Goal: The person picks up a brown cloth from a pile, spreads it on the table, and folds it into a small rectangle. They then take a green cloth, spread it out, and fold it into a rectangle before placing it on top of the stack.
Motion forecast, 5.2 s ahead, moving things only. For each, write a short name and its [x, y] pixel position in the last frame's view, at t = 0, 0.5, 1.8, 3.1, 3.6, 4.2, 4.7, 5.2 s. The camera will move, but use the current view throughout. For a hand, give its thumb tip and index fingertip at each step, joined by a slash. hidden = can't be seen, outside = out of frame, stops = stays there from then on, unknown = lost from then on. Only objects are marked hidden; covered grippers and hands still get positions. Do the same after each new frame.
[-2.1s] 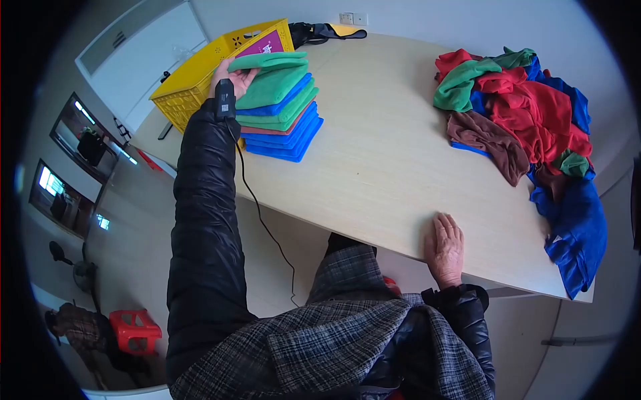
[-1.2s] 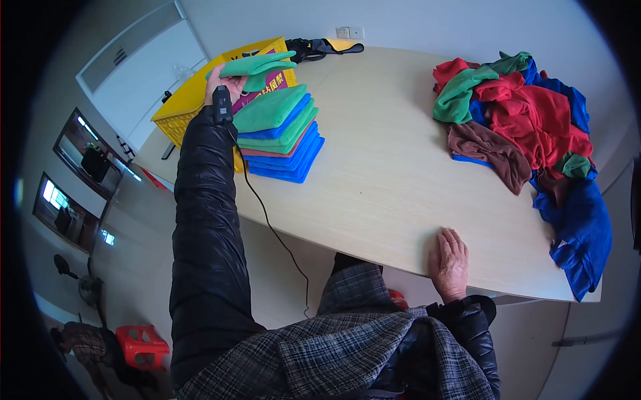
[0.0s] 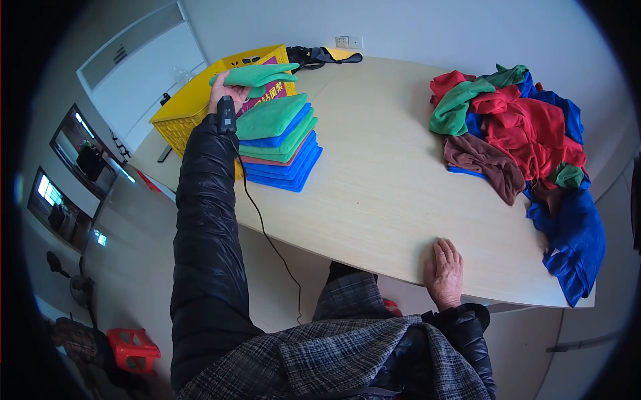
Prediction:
folded green cloth: [258, 76] [265, 92] [265, 104] [260, 110] stops
brown cloth: [486, 164] [486, 164] [486, 164] [488, 164] [487, 162] [516, 181] [454, 250] [418, 218]
left hand: [227, 70]/[238, 71] [229, 86]/[239, 87] [270, 129]/[269, 106] [355, 247]/[356, 239] [355, 248]/[356, 239] [366, 235]/[368, 228] [452, 202]/[462, 191] [354, 93]/[361, 87]
right hand: [432, 262]/[438, 244] [432, 263]/[438, 245] [438, 264]/[446, 245] [514, 191]/[516, 194] [519, 185]/[520, 188] [539, 125]/[534, 120] [475, 204]/[468, 195] [507, 279]/[506, 274]

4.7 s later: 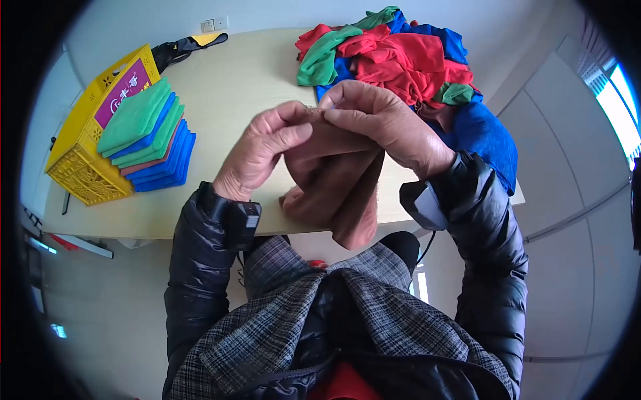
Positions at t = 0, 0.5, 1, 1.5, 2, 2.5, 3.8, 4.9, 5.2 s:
brown cloth: [335, 180] [291, 165] [327, 137] [337, 96] [336, 131] [352, 139] [354, 138] [358, 110] [355, 129]
left hand: [304, 127]/[315, 115] [190, 60]/[197, 52] [220, 76]/[216, 73] [192, 107]/[193, 103] [208, 213]/[209, 205] [188, 217]/[181, 220] [276, 132]/[273, 120] [364, 137]/[367, 127] [363, 197]/[365, 184]
right hand: [327, 120]/[318, 114] [402, 190]/[399, 185] [465, 104]/[464, 103] [477, 132]/[476, 130] [461, 189]/[458, 185] [460, 186]/[452, 189] [422, 141]/[416, 130] [375, 136]/[366, 127] [380, 110]/[373, 108]

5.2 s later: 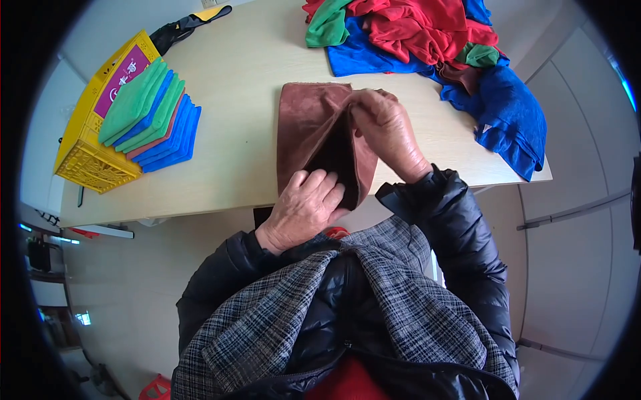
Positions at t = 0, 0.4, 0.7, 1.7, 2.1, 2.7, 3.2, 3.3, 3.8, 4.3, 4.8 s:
brown cloth: [319, 135] [338, 118] [338, 117] [449, 61] [353, 128] [338, 131] [336, 131] [335, 131] [335, 131] [334, 132] [341, 142]
left hand: [331, 201]/[332, 189] [259, 191]/[255, 181] [193, 132]/[178, 129] outside [269, 116]/[272, 107] [273, 181]/[272, 170] [268, 172]/[266, 162] [267, 173]/[265, 162] [264, 172]/[264, 162] [260, 175]/[260, 167] [265, 193]/[267, 185]
right hand: [356, 108]/[348, 105] [410, 55]/[400, 50] [479, 40]/[469, 31] [565, 69]/[557, 55] [301, 172]/[297, 167] [349, 184]/[345, 165] [361, 186]/[354, 174] [358, 187]/[352, 174] [352, 187]/[350, 176] [413, 182]/[410, 175] [415, 177]/[412, 170]

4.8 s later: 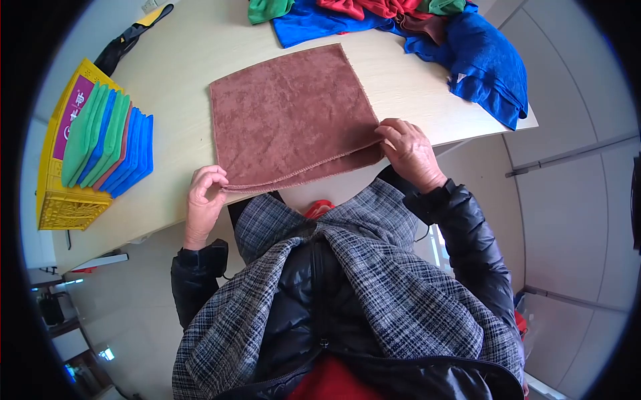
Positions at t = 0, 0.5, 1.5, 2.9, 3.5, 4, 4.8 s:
brown cloth: [293, 118] [291, 120] [285, 127] [270, 78] [281, 122] stops
left hand: [223, 193]/[223, 184] [235, 195]/[232, 189] [228, 203]/[225, 196] [172, 149]/[170, 143] [208, 199]/[207, 194] [250, 118]/[246, 95] [237, 91]/[223, 74]
right hand: [388, 142]/[384, 135] [389, 136]/[383, 130] [386, 157]/[381, 149] [393, 89]/[393, 81] [380, 165]/[375, 155] [305, 162]/[300, 133] [315, 73]/[324, 51]

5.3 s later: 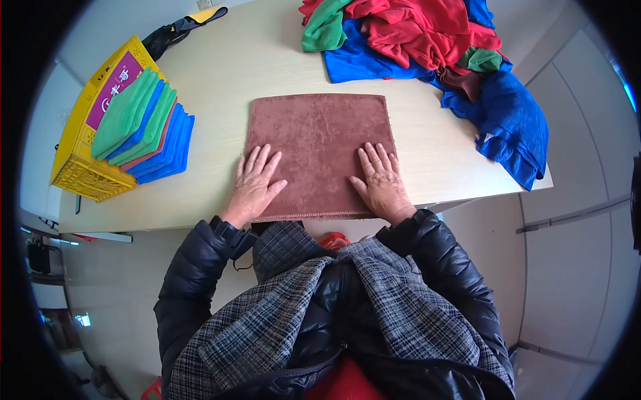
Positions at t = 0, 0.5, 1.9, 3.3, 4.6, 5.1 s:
brown cloth: [320, 153] [317, 152] [317, 159] [319, 138] [313, 170] [319, 170]
left hand: [283, 182]/[278, 152] [291, 195]/[285, 164] [252, 220]/[255, 208] [256, 144]/[246, 124] [298, 174]/[296, 151] [309, 190]/[304, 161]
right hand: [351, 179]/[362, 148] [345, 183]/[355, 153] [394, 210]/[382, 185] [386, 138]/[392, 139] [312, 197]/[310, 166] [351, 210]/[346, 178]

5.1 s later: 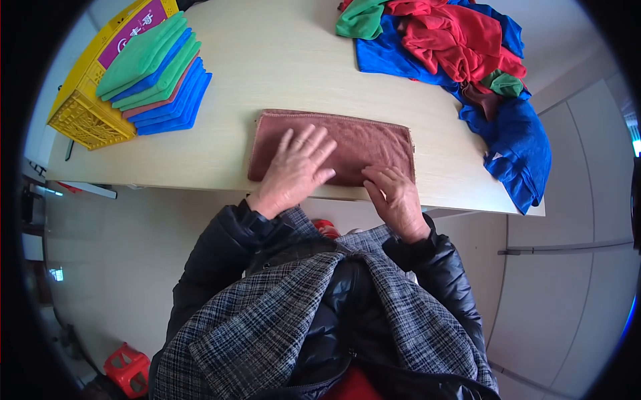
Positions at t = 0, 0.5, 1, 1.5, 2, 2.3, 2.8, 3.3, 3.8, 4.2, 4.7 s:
brown cloth: [339, 148] [338, 150] [337, 149] [332, 149] [335, 151] [337, 152] [338, 151] [336, 149] [334, 150] [334, 152] [325, 150]
left hand: [325, 166]/[325, 136] [321, 191]/[328, 161] [321, 153]/[323, 130] [301, 138]/[294, 113] [346, 166]/[348, 139] [322, 162]/[323, 135] [299, 151]/[298, 124] [311, 143]/[307, 116] [333, 195]/[338, 164] [297, 164]/[292, 134] [282, 138]/[267, 117]
right hand: [363, 193]/[363, 162] [370, 151]/[386, 128] [356, 148]/[368, 125] [367, 149]/[382, 125] [353, 157]/[361, 133] [371, 161]/[378, 138] [380, 160]/[389, 136] [365, 149]/[376, 125] [350, 203]/[351, 169] [359, 200]/[360, 168] [372, 151]/[383, 126]

